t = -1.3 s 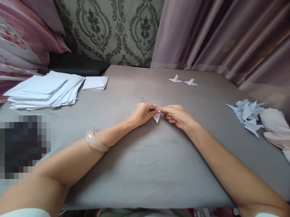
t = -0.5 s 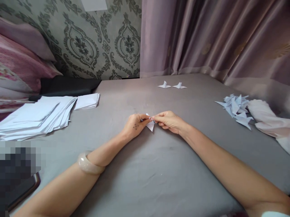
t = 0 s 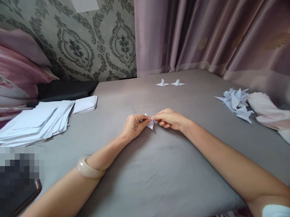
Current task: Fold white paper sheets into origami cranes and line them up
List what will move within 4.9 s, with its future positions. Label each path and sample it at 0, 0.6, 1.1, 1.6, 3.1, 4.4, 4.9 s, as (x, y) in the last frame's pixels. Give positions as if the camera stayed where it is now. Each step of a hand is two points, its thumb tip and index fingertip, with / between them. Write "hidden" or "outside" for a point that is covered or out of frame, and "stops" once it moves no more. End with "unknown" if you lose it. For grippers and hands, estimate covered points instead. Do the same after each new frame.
white origami crane: (150, 122) (150, 123) (151, 123) (146, 116) (148, 123) stops
left hand: (150, 119)/(151, 121) (149, 118)/(150, 121) (150, 121)/(148, 120) (146, 120)/(141, 122) (146, 122)/(148, 121) stops
right hand: (152, 120)/(157, 121) (153, 119)/(152, 118) (154, 117)/(151, 119) (160, 114)/(154, 109) (153, 122)/(151, 122) (147, 118)/(148, 122) (147, 119)/(151, 122)

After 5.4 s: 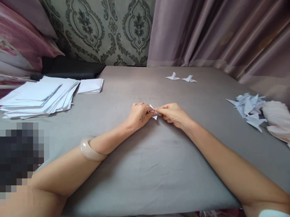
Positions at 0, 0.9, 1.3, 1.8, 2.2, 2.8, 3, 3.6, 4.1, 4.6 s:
right hand: (154, 111)/(159, 114) (156, 112)/(161, 114) (156, 113)/(160, 116) (158, 113)/(160, 115) (158, 113)/(161, 115) (158, 115)/(161, 115) (158, 113)/(161, 115) (164, 114)/(160, 111) (161, 113)/(158, 114) (161, 114)/(159, 114)

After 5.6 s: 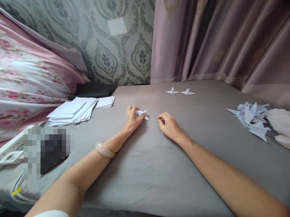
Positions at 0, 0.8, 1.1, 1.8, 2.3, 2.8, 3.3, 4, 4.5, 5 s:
white origami crane: (142, 114) (152, 98) (158, 93) (160, 91) stops
square white paper sheet: (106, 101) (106, 101) (106, 101) (106, 101) (106, 101) (106, 101) (106, 101) (106, 100) (107, 100) (101, 95)
left hand: (143, 115)/(140, 111) (149, 98)/(147, 99) (156, 93)/(154, 94) (159, 92)/(157, 93) (151, 92)/(150, 93) (109, 101)/(109, 101) (94, 103)/(95, 98) (114, 104)/(107, 98) (112, 103)/(105, 99) (101, 100)/(103, 97)

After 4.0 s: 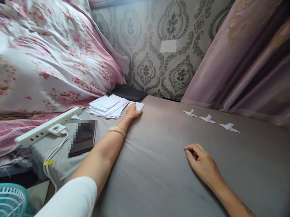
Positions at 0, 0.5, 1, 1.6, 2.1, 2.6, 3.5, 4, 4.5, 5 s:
square white paper sheet: (137, 106) (137, 106) (136, 101) (191, 147) (189, 156) (191, 149) (187, 153) (188, 155) (192, 154) (196, 155)
left hand: (142, 111)/(137, 104) (141, 110)/(136, 104) (134, 105)/(135, 102) (183, 131)/(180, 131) (178, 148)/(174, 133) (170, 146)/(178, 146) (175, 150)/(168, 150) (179, 156)/(184, 156) (187, 157)/(181, 157) (185, 147)/(183, 148)
right hand: (187, 151)/(185, 151) (187, 151)/(185, 151) (188, 151)/(185, 151) (205, 146)/(198, 146) (203, 163)/(192, 155) (197, 160)/(192, 158) (197, 161)/(200, 168) (200, 165)/(186, 155) (206, 164)/(197, 156) (203, 165)/(196, 151)

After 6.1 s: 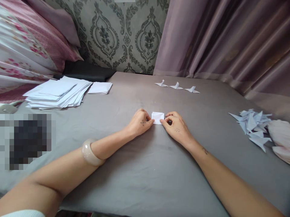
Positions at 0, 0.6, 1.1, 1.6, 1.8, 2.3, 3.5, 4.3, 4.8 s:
left hand: (153, 120)/(150, 124) (155, 124)/(155, 126) (152, 122)/(149, 123) (150, 118)/(149, 120) (151, 116)/(149, 120) (150, 117)/(148, 120) (147, 124)/(150, 126) (150, 119)/(147, 121) (150, 116)/(154, 117)
right hand: (162, 120)/(164, 125) (162, 121)/(155, 120) (158, 124)/(156, 119) (158, 118)/(158, 121) (158, 116)/(159, 121) (158, 117)/(160, 122) (157, 123)/(151, 122) (169, 122)/(161, 123) (170, 113)/(166, 113)

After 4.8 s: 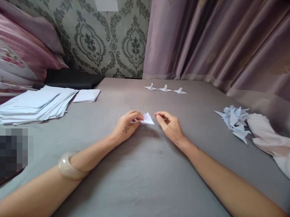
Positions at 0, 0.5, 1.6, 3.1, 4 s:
square white paper sheet: (147, 119) (147, 121) (147, 121) (146, 115) (142, 122)
left hand: (139, 121)/(143, 121) (139, 122)/(144, 121) (144, 119)/(145, 116) (142, 114)/(143, 113) (145, 116)/(146, 115)
right hand: (158, 116)/(155, 116) (152, 118)/(153, 120) (149, 127)/(147, 121) (149, 124)/(149, 119) (148, 124)/(145, 118)

